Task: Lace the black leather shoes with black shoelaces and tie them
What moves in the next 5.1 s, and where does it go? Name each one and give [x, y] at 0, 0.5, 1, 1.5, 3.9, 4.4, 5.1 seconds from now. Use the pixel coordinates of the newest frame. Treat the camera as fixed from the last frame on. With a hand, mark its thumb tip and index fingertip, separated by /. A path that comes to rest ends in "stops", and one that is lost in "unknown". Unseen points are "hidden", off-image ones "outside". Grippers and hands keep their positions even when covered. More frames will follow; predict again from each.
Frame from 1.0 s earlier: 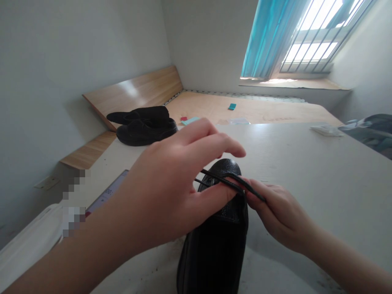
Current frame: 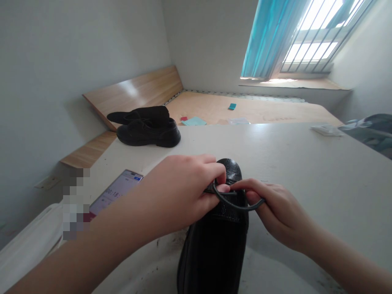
black leather shoe: [217, 231] [217, 231] [220, 230] [219, 231] [233, 216] [232, 214] [232, 209]
black shoelace: [234, 205] [228, 235] [233, 209] [241, 195] [233, 190] [228, 186] [229, 182]
left hand: [222, 187]/[215, 193] [217, 199]/[213, 199] [196, 188]/[196, 200] [203, 198]/[203, 200] unknown
right hand: [244, 192]/[231, 193] [245, 193]/[232, 194] [256, 186]/[263, 212] [265, 181]/[257, 209] [242, 199]/[253, 209] [241, 198]/[248, 209] [244, 199]/[248, 206]

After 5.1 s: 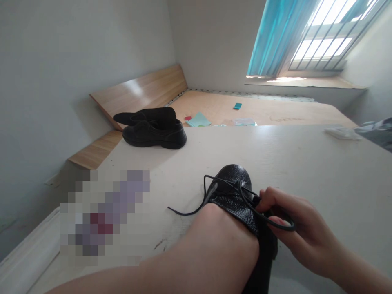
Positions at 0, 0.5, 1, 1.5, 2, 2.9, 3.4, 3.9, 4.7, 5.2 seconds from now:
black leather shoe: [246, 222] [240, 231] [234, 239] [236, 239] [237, 226] [237, 226] [237, 241] [237, 235] [255, 259] [261, 254]
black shoelace: [243, 193] [287, 201] [258, 168] [249, 180] [237, 189] [246, 159] [162, 147] [256, 96] [300, 89] [331, 84]
black insole: hidden [237, 242] [234, 145] [222, 143] [223, 148] hidden hidden [175, 81] [269, 207] [271, 213]
left hand: [263, 240]/[263, 226] [229, 165]/[227, 184] [234, 134]/[223, 151] [211, 128]/[208, 116] [226, 165]/[223, 159] unknown
right hand: [261, 214]/[265, 221] [264, 206]/[269, 223] [255, 196]/[245, 194] [266, 211]/[253, 221] [275, 210]/[260, 207] [277, 179]/[255, 187] [222, 180]/[228, 213] [328, 76]/[331, 108] unknown

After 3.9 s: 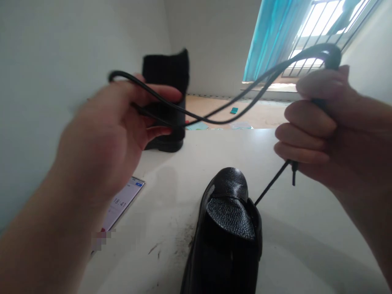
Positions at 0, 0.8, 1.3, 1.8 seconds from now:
black leather shoe: [227, 235] [243, 258] [250, 253] [218, 276]
black shoelace: [239, 102] [277, 96] [303, 92] [264, 142]
black insole: [167, 88] [255, 206] [258, 212] [256, 235]
left hand: [154, 84]/[183, 103] [221, 206]/[245, 215] [230, 239]/[261, 204] [213, 227]/[250, 239]

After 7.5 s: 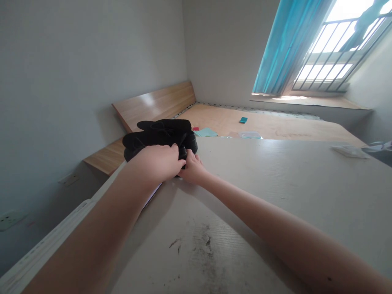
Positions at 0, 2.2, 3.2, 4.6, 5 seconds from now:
black leather shoe: [160, 150] [160, 159] stops
black leather shoe: [175, 138] [230, 253] [232, 239] stops
black shoelace: hidden [230, 180] hidden [188, 200] [188, 200]
black insole: [150, 140] [160, 144] stops
black insole: [165, 125] [244, 209] hidden [266, 230] [275, 208]
left hand: [183, 159]/[175, 161] [232, 216]/[230, 177] unknown

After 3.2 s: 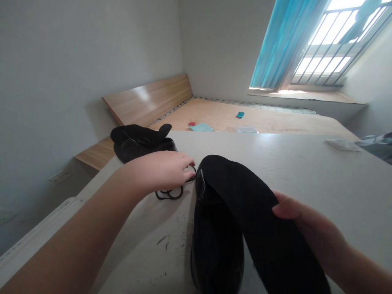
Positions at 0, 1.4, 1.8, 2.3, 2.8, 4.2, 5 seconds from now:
black insole: hidden [248, 228] [258, 204] [250, 196] [252, 210] [262, 189] [262, 193]

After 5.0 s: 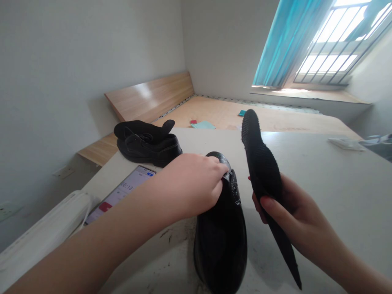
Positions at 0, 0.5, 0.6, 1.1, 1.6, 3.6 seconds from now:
black leather shoe: [222, 226] [233, 229] [233, 229] [233, 230] [236, 230] [223, 234]
black insole: [268, 186] [269, 188] [268, 188] [268, 188] [266, 189] [234, 227]
left hand: [217, 179]/[221, 182] [218, 172]/[228, 166] [219, 170]/[236, 164] [208, 179]/[217, 197] [221, 182]/[215, 192] [207, 197]/[231, 186]
right hand: [253, 192]/[251, 181] [254, 191]/[249, 178] [254, 191]/[248, 178] [254, 191]/[250, 181] [253, 192]/[249, 181] [241, 243]/[242, 273]

